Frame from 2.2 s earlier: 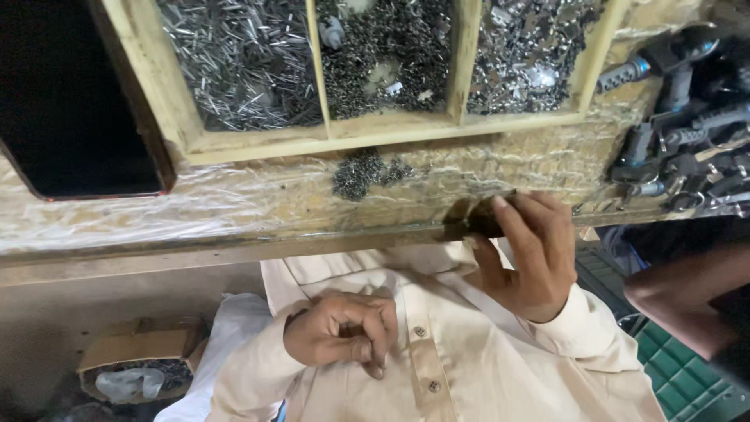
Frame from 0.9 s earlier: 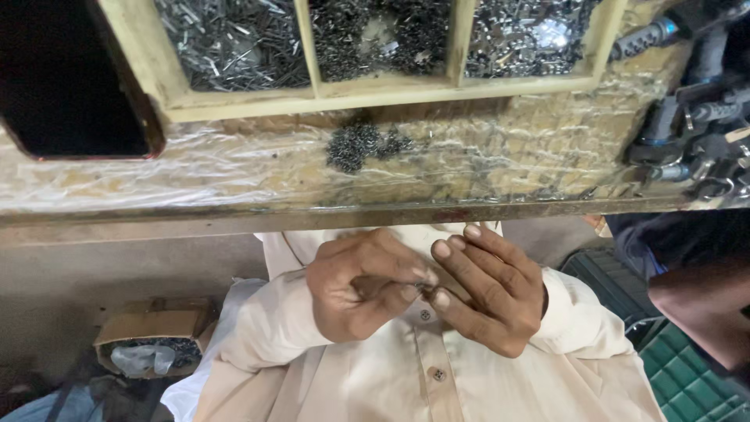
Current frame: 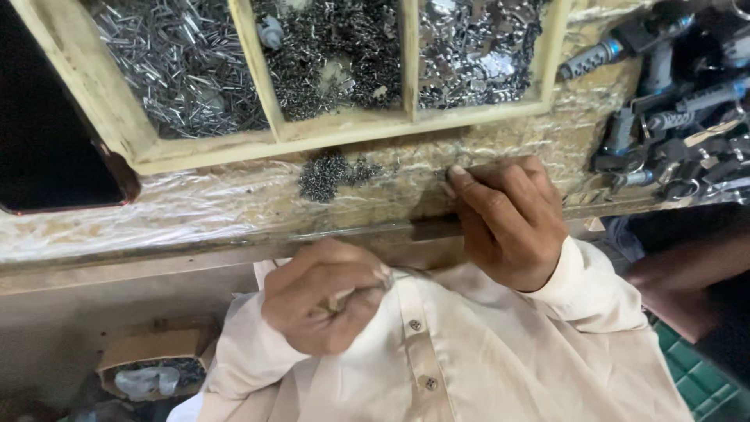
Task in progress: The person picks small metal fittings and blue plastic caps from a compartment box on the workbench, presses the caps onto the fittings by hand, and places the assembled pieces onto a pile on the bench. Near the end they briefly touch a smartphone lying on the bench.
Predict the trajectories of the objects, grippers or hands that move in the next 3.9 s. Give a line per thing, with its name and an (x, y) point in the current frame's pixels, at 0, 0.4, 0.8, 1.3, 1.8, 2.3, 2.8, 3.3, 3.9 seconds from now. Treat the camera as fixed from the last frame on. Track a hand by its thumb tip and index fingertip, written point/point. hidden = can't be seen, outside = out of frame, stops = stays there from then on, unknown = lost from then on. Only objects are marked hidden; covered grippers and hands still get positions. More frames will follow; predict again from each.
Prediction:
small flat metal fitting: (386, 279) (367, 279) (414, 265) (423, 281) (402, 264) (380, 245) (395, 258) (410, 270) (421, 273)
left hand: (377, 287)/(375, 277) (369, 276)/(372, 268) (403, 279)/(399, 267) (404, 285)/(409, 278) (401, 289)/(400, 277) (375, 247)/(370, 239) (347, 282)/(358, 267) (389, 274)/(396, 266) (403, 281)/(408, 271)
right hand: (465, 187)/(455, 167) (463, 210)/(463, 199) (432, 262)/(436, 256) (441, 264)/(435, 263) (410, 286)/(413, 286) (358, 117)/(321, 86) (351, 255)/(350, 250) (410, 288)/(430, 271) (435, 272)/(439, 267)

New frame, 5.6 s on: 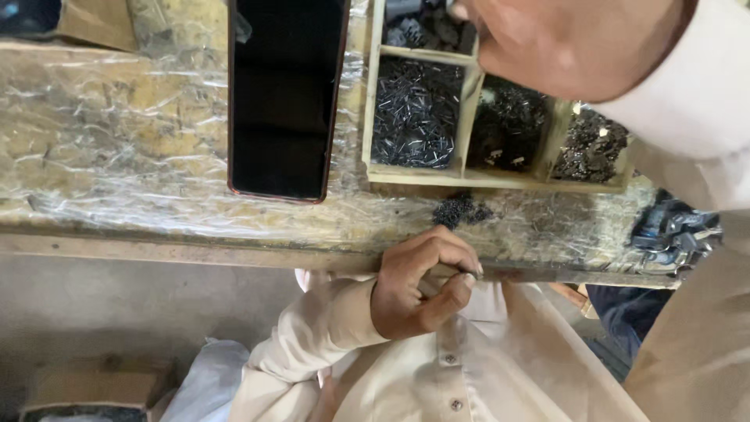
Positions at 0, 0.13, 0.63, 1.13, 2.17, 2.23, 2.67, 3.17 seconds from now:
grey metal lock cylinder: hidden (503, 165) (479, 322) (484, 336) (482, 287) (487, 286) (476, 274) (477, 277)
left hand: (465, 283)/(467, 269) (460, 287)/(460, 275) (463, 326)/(460, 321) (469, 338)/(463, 329) (474, 294)/(476, 295) (478, 296)/(478, 295) (465, 285)/(469, 286) (465, 287)/(472, 286)
right hand: (479, 51)/(484, 23) (487, 157)/(493, 118) (479, 324)/(488, 299) (486, 332)/(485, 309) unknown

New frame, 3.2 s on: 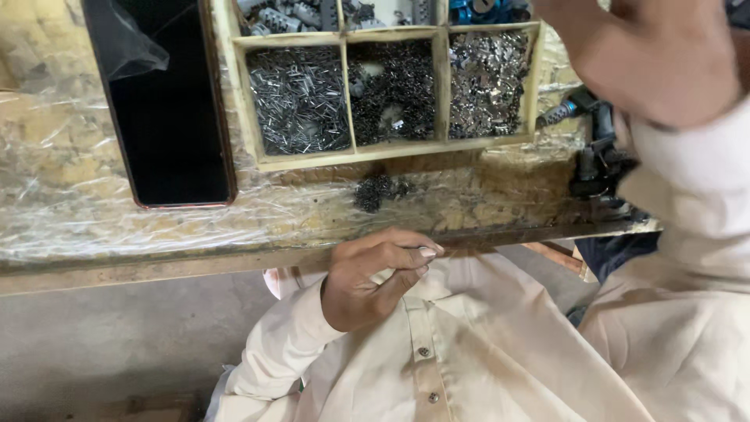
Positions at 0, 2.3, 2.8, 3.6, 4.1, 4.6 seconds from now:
pair of black-headed keys on a ring: hidden hidden hidden (465, 230) (448, 247) (565, 226)
left hand: (418, 265)/(421, 262) (411, 266)/(409, 248) (415, 262)/(414, 245) (412, 260)/(410, 245) (399, 274)/(408, 249) (440, 289)/(412, 225)

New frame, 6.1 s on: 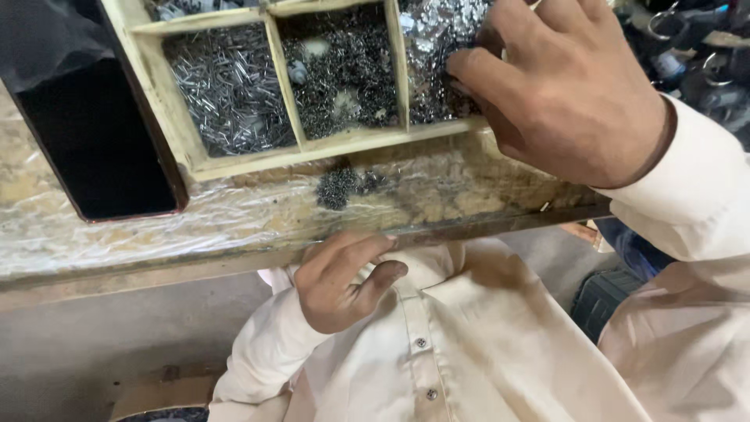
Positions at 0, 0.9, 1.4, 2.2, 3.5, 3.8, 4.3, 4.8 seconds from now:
small flat metal fitting: hidden (361, 287) (374, 317) (388, 280) hidden (393, 254) (390, 239) (383, 255)
left hand: (406, 269)/(389, 242) (370, 295)/(377, 293) (368, 319)/(367, 309) (389, 278)/(382, 267) (378, 287)/(374, 277) (390, 259)/(384, 250) (385, 245)/(383, 235) (373, 260)/(374, 251)
right hand: (496, 95)/(477, 84) (448, 221)/(452, 179) (483, 197)/(465, 172) (452, 190)/(451, 181) (312, 193)/(273, 173) (388, 143)/(355, 122) (340, 109)/(329, 105) (428, 256)/(426, 247)

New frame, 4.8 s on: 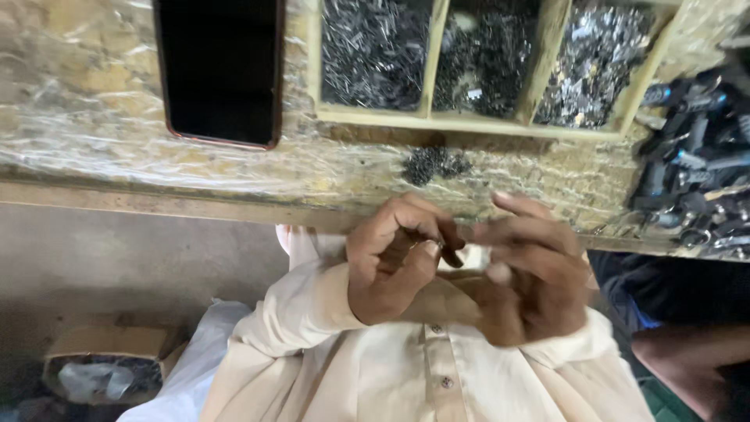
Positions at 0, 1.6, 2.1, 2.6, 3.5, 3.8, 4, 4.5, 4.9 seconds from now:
grey metal lock cylinder: hidden hidden hidden hidden (454, 290) (454, 295) (455, 288) (450, 266) (459, 251)
small flat metal fitting: (436, 244) (451, 234) (454, 230) (445, 218) hidden hidden hidden hidden hidden
left hand: (424, 246)/(429, 238) (438, 234)/(442, 223) (445, 236)/(446, 224) (435, 220)/(437, 212) (434, 295)/(428, 288) (438, 297)/(427, 288) (438, 286)/(433, 277) (452, 296)/(451, 258) (451, 259)/(450, 260)
right hand: (487, 253)/(496, 244) (540, 72)/(545, 39) outside outside (461, 289)/(466, 270) (458, 301)/(465, 275) (463, 283)/(467, 268) (492, 258)/(496, 220) outside

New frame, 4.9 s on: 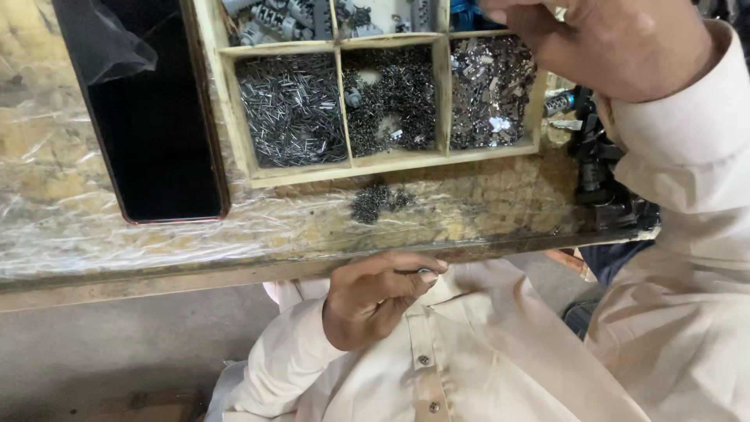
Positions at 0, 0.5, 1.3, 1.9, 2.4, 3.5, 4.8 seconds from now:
grey metal lock cylinder: (557, 103) (557, 103) (557, 103) (557, 103) (557, 103) (510, 235) hidden
blue plastic cap: (572, 98) (572, 98) (572, 98) (572, 98) (572, 98) (501, 252) hidden
pair of black-headed keys on a ring: (587, 106) (587, 106) (587, 106) (586, 95) (585, 86) (477, 280) hidden
grey metal lock cylinder: (427, 274) (412, 264) hidden hidden hidden hidden hidden
blue plastic cap: hidden hidden (423, 273) (438, 315) (404, 288) (432, 284) hidden
left hand: (422, 283)/(419, 285) (405, 276)/(412, 271) (412, 275)/(408, 269) (432, 325)/(428, 284) (403, 295)/(403, 275) (430, 291)/(421, 263) (427, 320)/(427, 287)
right hand: (535, 23)/(520, 14) (527, 113)/(525, 87) (433, 284)/(434, 261) (444, 314)/(451, 307) (620, 110)/(622, 83) (459, 294)/(475, 271) (476, 273)/(473, 285)

